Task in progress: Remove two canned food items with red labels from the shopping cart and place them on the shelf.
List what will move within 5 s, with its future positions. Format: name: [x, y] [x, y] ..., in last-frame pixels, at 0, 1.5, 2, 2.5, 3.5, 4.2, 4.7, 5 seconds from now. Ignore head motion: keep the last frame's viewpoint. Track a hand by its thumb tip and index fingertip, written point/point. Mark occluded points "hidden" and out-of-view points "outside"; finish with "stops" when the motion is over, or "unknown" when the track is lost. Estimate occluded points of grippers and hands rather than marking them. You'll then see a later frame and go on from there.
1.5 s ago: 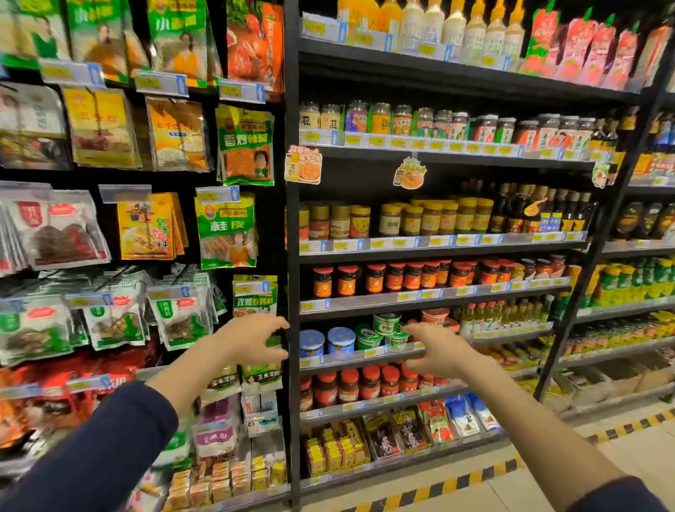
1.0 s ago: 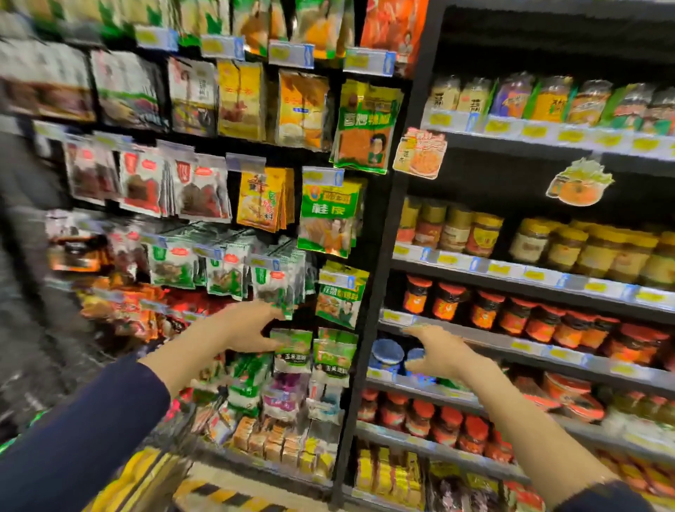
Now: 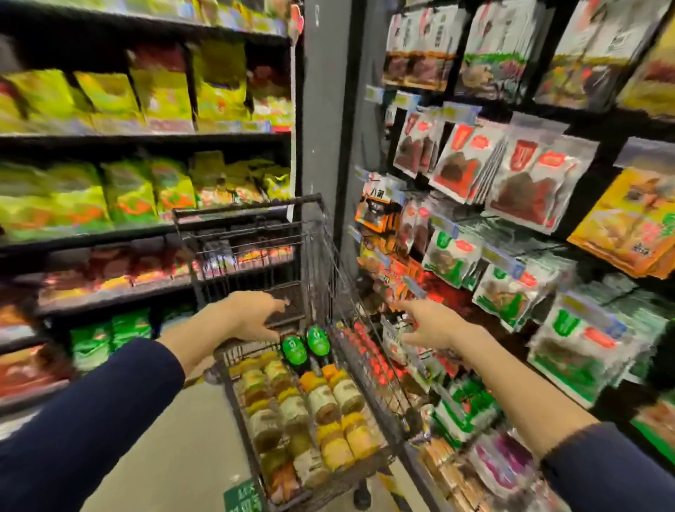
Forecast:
gold-lidded jar with red label: [280, 475] [280, 475] [281, 477] [281, 477] [290, 373] [330, 251] [556, 278] outside
gold-lidded jar with cream label: [307, 458] [307, 458] [304, 461] [303, 461] [320, 360] [399, 250] outside outside
left hand: [282, 333]/[288, 302] [299, 476]/[287, 470] [302, 488]/[256, 482] [302, 487]/[257, 482] [312, 383]/[282, 372] [353, 270]/[313, 235] [571, 322]/[538, 247] outside
right hand: [397, 335]/[395, 301] [318, 432]/[315, 439] [307, 475]/[309, 435] [299, 481]/[308, 445] [317, 384]/[320, 357] [379, 279]/[412, 237] [638, 346]/outside unknown

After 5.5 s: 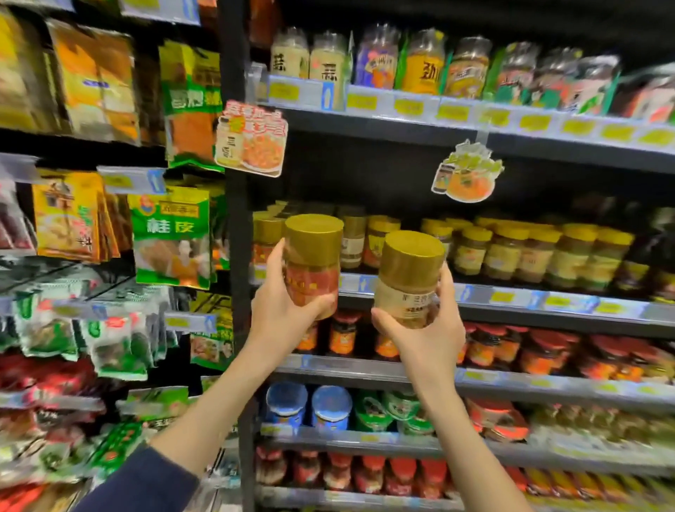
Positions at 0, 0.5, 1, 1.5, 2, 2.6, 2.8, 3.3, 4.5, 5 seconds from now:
gold-lidded jar with red label: [312, 263] [328, 221] [321, 236] [321, 242] [311, 249] stops
gold-lidded jar with cream label: [408, 280] [391, 238] [376, 227] [369, 235] [357, 241] [349, 244] [348, 245] [347, 249] [352, 250] [352, 250]
left hand: [338, 295]/[291, 235] [344, 246]/[308, 200] [336, 254]/[302, 210] [334, 263]/[302, 220] [328, 263]/[289, 228] [317, 299]/[299, 253] [312, 304]/[294, 257] [308, 314]/[294, 260] [307, 363]/[288, 304] outside/[62, 448]
right hand: [371, 311]/[439, 259] [365, 264]/[415, 223] [352, 245]/[395, 212] [346, 251]/[383, 221] [338, 263]/[378, 215] [329, 264]/[375, 209] [325, 266]/[375, 213] [350, 244]/[354, 204] [358, 307]/[362, 265] [249, 428]/[232, 363]

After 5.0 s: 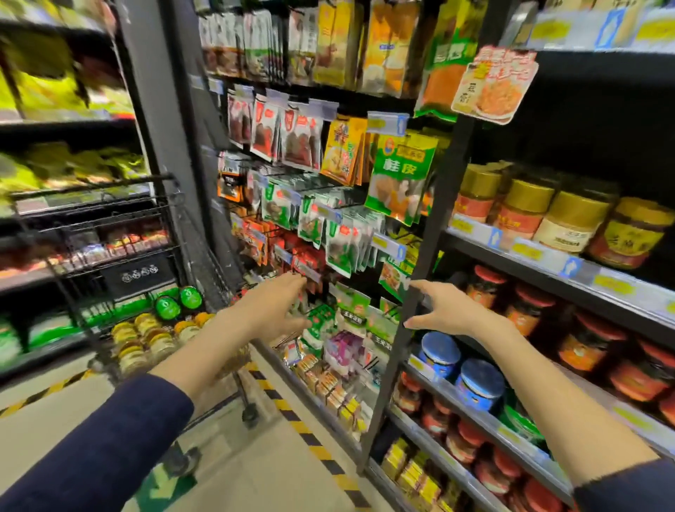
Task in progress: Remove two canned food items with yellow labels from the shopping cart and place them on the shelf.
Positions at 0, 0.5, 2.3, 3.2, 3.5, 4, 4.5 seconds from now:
yellow-lidded jar with yellow label and blue dots: hidden [169, 326] [207, 374] [184, 380] [175, 361] [153, 278] [188, 180]
yellow-lidded jar with yellow label: hidden [190, 317] [230, 359] [227, 373] [210, 350] [193, 270] [232, 181]
left hand: [315, 320]/[309, 271] [147, 288]/[136, 253] [217, 354]/[212, 360] [188, 363]/[185, 363] [181, 346]/[174, 345] [168, 274]/[153, 274] [199, 199]/[187, 179]
right hand: [402, 320]/[408, 275] [234, 268]/[239, 238] [223, 354]/[230, 343] [209, 367]/[226, 366] [199, 346]/[202, 341] [189, 268]/[194, 259] [228, 199]/[238, 179]

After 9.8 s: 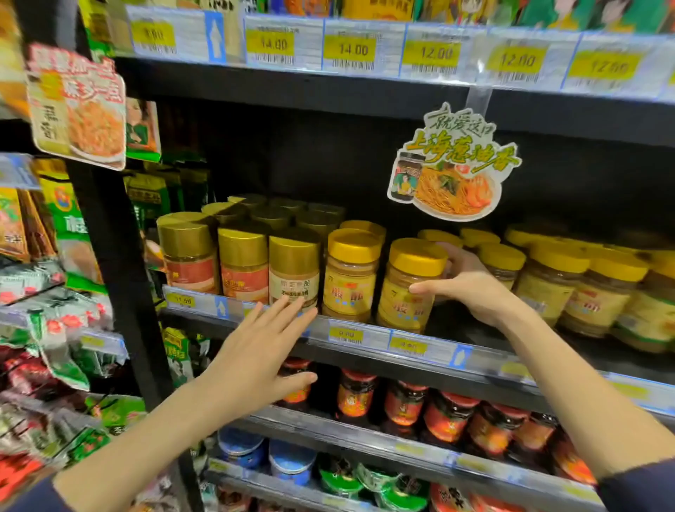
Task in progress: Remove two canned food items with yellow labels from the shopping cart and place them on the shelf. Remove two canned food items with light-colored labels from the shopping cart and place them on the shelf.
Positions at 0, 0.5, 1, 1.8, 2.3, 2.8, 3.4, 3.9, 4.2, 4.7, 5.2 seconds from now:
left hand: [321, 374]/[312, 312] [315, 381]/[316, 307] [295, 438]/[301, 350] outside unknown
right hand: [408, 289]/[416, 245] [409, 295]/[414, 267] [452, 447]/[456, 368] outside/[46, 482] outside outside outside outside outside outside outside

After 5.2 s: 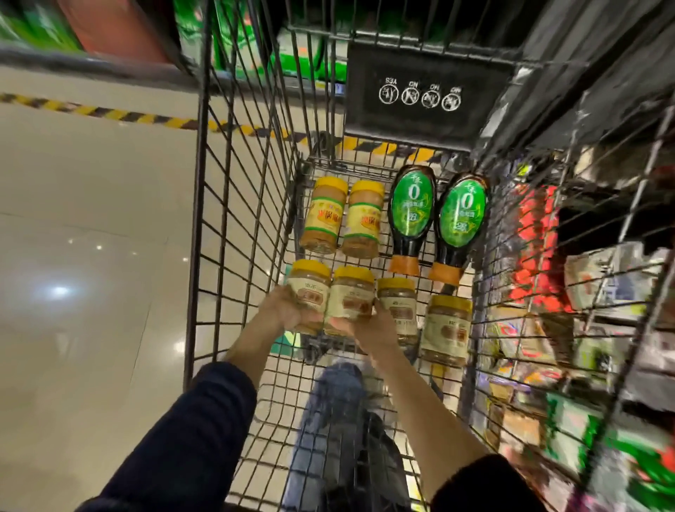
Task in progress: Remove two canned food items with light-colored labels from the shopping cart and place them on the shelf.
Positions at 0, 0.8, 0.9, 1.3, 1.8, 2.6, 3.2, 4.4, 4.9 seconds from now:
yellow-lidded sesame paste jar with pale label: [308, 295] [446, 118] [553, 68] hidden hidden hidden hidden hidden hidden
yellow-lidded sesame paste jar with pale label: [350, 300] outside hidden hidden hidden hidden hidden hidden hidden
left hand: [325, 319]/[304, 298] [541, 343]/[448, 130] unknown
right hand: [325, 321]/[356, 303] outside unknown

